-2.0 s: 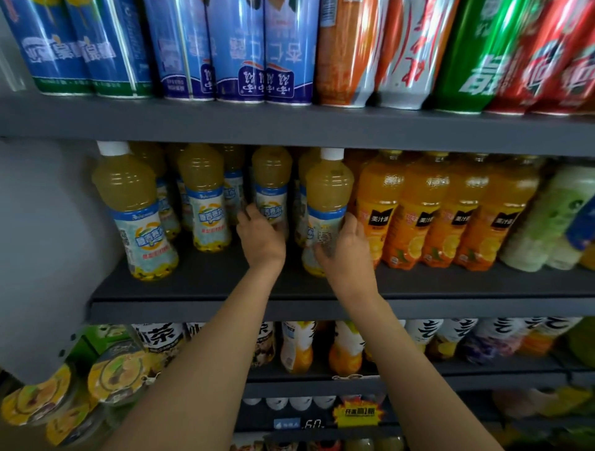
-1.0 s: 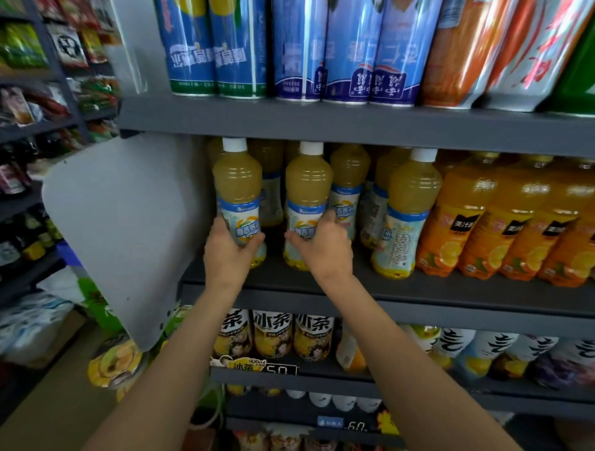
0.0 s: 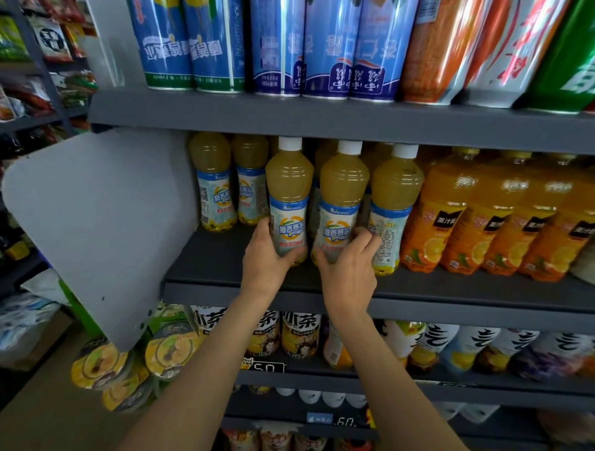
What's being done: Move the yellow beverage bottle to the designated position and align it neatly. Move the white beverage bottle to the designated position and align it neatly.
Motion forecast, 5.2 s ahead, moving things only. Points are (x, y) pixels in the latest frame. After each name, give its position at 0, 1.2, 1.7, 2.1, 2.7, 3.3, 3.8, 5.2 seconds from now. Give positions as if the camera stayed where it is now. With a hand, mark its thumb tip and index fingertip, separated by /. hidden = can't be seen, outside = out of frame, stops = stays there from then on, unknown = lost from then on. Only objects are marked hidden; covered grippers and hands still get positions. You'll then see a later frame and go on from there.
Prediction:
yellow drink bottle with white cap: (289, 200) (293, 199) (283, 193) (291, 185) (290, 189) (290, 189) (290, 189) hidden
yellow drink bottle with white cap: (214, 181) (214, 181) (214, 181) (214, 181) (213, 178) (206, 189) (211, 194) (250, 186)
yellow drink bottle with white cap: (251, 179) (251, 179) (251, 179) (251, 179) (252, 176) (246, 183) (250, 190) (291, 198)
left hand: (303, 247)/(275, 216) (306, 245)/(281, 215) (294, 234)/(268, 206) (298, 222)/(272, 198) (229, 194)/(203, 183) (222, 212)/(198, 198) (228, 219)/(204, 198) (259, 211)/(229, 196)
right hand: (316, 246)/(353, 233) (362, 246)/(393, 230) (313, 238)/(330, 220) (299, 248)/(293, 230) (245, 201)/(263, 190) (236, 214)/(257, 202) (247, 229)/(263, 211) (291, 234)/(307, 226)

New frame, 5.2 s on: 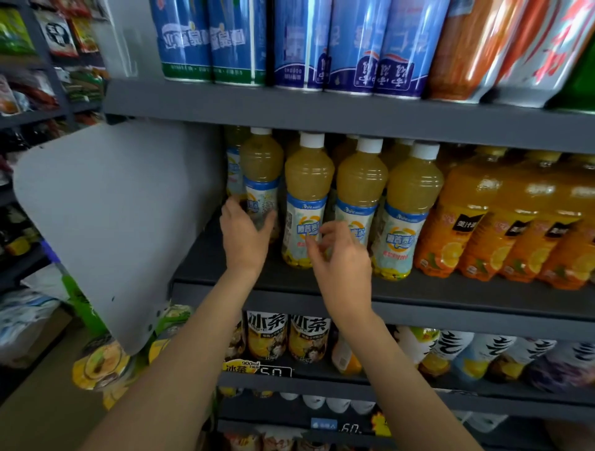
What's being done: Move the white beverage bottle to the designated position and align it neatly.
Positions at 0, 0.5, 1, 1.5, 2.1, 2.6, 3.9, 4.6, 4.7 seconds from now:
yellow drink bottle with white cap: (262, 184) (242, 185) (201, 184) (222, 191) (266, 181) (265, 180) (266, 178) hidden hidden
yellow drink bottle with white cap: (235, 163) (235, 163) (235, 163) (235, 163) (235, 163) (235, 163) (213, 177) (258, 195) (259, 194)
left hand: (271, 211)/(240, 194) (257, 212)/(232, 195) (218, 215)/(193, 198) (240, 224)/(211, 204) (278, 209)/(254, 190) (277, 210)/(254, 187) (207, 192)/(207, 181) (276, 239)/(247, 205) (274, 237)/(245, 208)
right hand: (306, 235)/(322, 227) (280, 235)/(293, 234) (242, 233)/(255, 228) (250, 236)/(256, 218) (296, 240)/(318, 240) (284, 241)/(299, 251) (209, 210)/(232, 202) (296, 238)/(319, 225) (293, 241)/(319, 233)

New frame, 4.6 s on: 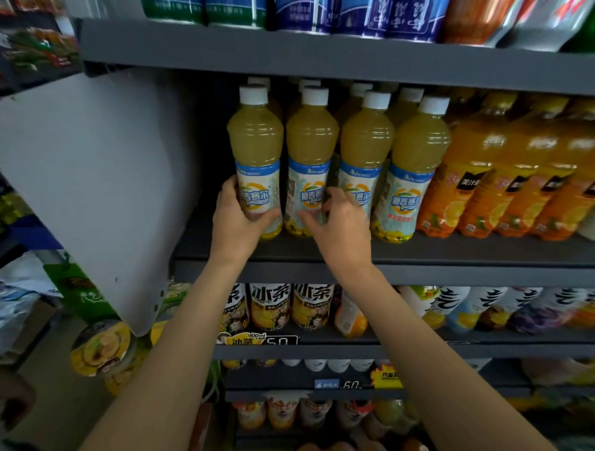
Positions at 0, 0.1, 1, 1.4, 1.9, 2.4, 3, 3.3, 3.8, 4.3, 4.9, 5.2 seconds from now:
yellow drink bottle with white cap: (412, 171) (412, 171) (412, 171) (412, 171) (395, 173) (373, 185) stops
yellow drink bottle with white cap: (310, 161) (310, 162) (288, 184) stops
yellow drink bottle with white cap: (257, 163) (258, 162) (252, 161) (252, 161) (242, 164) (225, 182) stops
white-label orange soda bottle: (351, 314) (351, 314) (351, 314) (351, 314) (351, 314) (351, 314) (355, 293) (357, 293) (356, 292) (355, 291) (356, 291) (355, 296)
white-label orange soda bottle: hidden hidden hidden hidden (429, 322) (429, 322) (429, 322) (429, 322) (424, 315) (402, 300) (397, 297) (395, 296)
left hand: (279, 209)/(245, 175) (277, 208)/(243, 178) (323, 205)/(282, 175) (320, 205)/(286, 176) (273, 211)/(233, 177) (294, 255)/(281, 234) (360, 308)/(342, 292) (366, 311)/(342, 298) (367, 316)/(340, 297) (364, 314)/(336, 294) (362, 317)/(337, 300) (401, 333)/(377, 312)
right hand: (301, 206)/(323, 192) (297, 210)/(322, 200) (339, 215)/(364, 209) (346, 215)/(368, 210) (380, 219)/(413, 208) (433, 232)/(435, 238) (364, 322)/(364, 302) (366, 321)/(372, 302) (390, 320)/(414, 314) (370, 308)/(402, 305) (379, 314)/(400, 307) (436, 317)/(456, 313)

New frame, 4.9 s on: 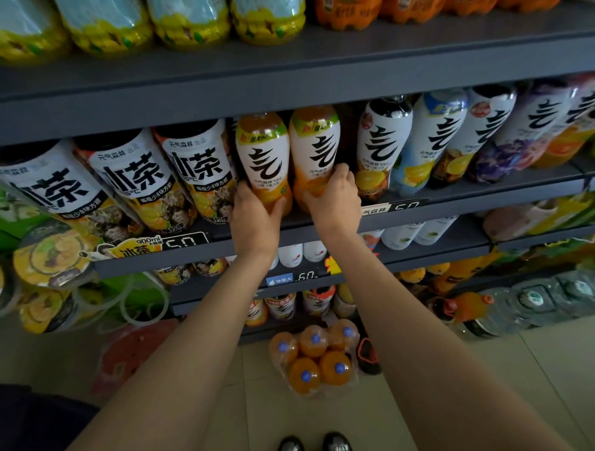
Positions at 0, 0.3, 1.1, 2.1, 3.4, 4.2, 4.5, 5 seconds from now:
white-label orange soda bottle: (264, 160) (263, 166) (258, 166) (272, 169) stops
white-label dark cola bottle: (381, 147) (381, 147) (363, 148) (363, 149) (357, 146) (350, 151) (350, 154) (343, 154)
orange juice bottle with yellow cap: hidden hidden (396, 133) (396, 133) (396, 133) (379, 143) (382, 149) (394, 136)
left hand: (280, 194)/(248, 180) (328, 202)/(297, 184) (287, 195)/(253, 202) (321, 208)/(302, 200) (369, 169)/(331, 161) (360, 176)/(323, 163) (362, 176)/(325, 167) (359, 177)/(318, 166)
right hand: (304, 186)/(331, 174) (373, 175)/(400, 166) (345, 179)/(372, 168) (361, 176)/(362, 185) (411, 168)/(430, 171) (389, 105)/(389, 117) (388, 103)/(384, 105) (385, 122)/(413, 104)

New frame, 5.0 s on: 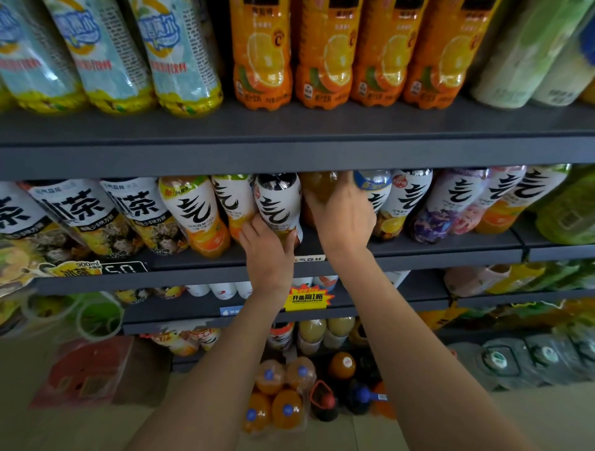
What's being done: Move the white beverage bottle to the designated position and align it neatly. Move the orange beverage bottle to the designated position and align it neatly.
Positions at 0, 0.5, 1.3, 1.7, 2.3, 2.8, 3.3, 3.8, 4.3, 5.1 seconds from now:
white-label dark cola bottle: (278, 205) (274, 204) hidden hidden (356, 160) stops
orange juice bottle with yellow cap: (320, 195) (318, 212) (510, 69) outside outside outside outside outside outside outside
orange juice bottle with yellow cap: (448, 52) (448, 52) (448, 52) (448, 52) outside outside outside outside outside outside
left hand: (292, 227)/(256, 213) (291, 231)/(257, 216) (358, 236)/(345, 249) (495, 68)/(447, 16) (513, 66)/(446, 28) (474, 52)/(443, 5) outside (479, 28)/(438, 30) (485, 38)/(431, 31) (473, 39)/(418, 29)
right hand: (309, 184)/(339, 169) (296, 229)/(328, 184) (490, 19)/(539, 3) outside outside outside outside (517, 40)/(555, 41) (495, 31)/(534, 36) (484, 27)/(485, 55)

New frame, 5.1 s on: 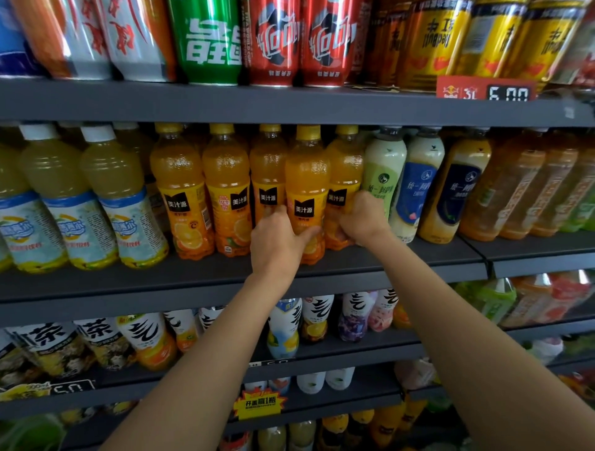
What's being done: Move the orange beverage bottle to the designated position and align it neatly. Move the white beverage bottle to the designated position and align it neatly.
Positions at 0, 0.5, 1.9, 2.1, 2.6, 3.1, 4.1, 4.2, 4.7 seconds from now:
orange juice bottle with yellow cap: (307, 193) (305, 187) (312, 182) stops
left hand: (318, 223)/(290, 213) (316, 213)/(283, 204) (244, 200)/(211, 194) (246, 220)/(199, 210) (240, 223)/(199, 211) (240, 222)/(200, 207) (229, 238)/(195, 229) (238, 236)/(202, 227) (236, 242)/(203, 231)
right hand: (332, 208)/(339, 221) (342, 216)/(349, 225) (268, 147)/(276, 131) (251, 158)/(276, 122) (240, 169)/(268, 129) (246, 174)/(275, 138) (245, 232)/(280, 230) (249, 230)/(283, 227) (254, 229)/(286, 229)

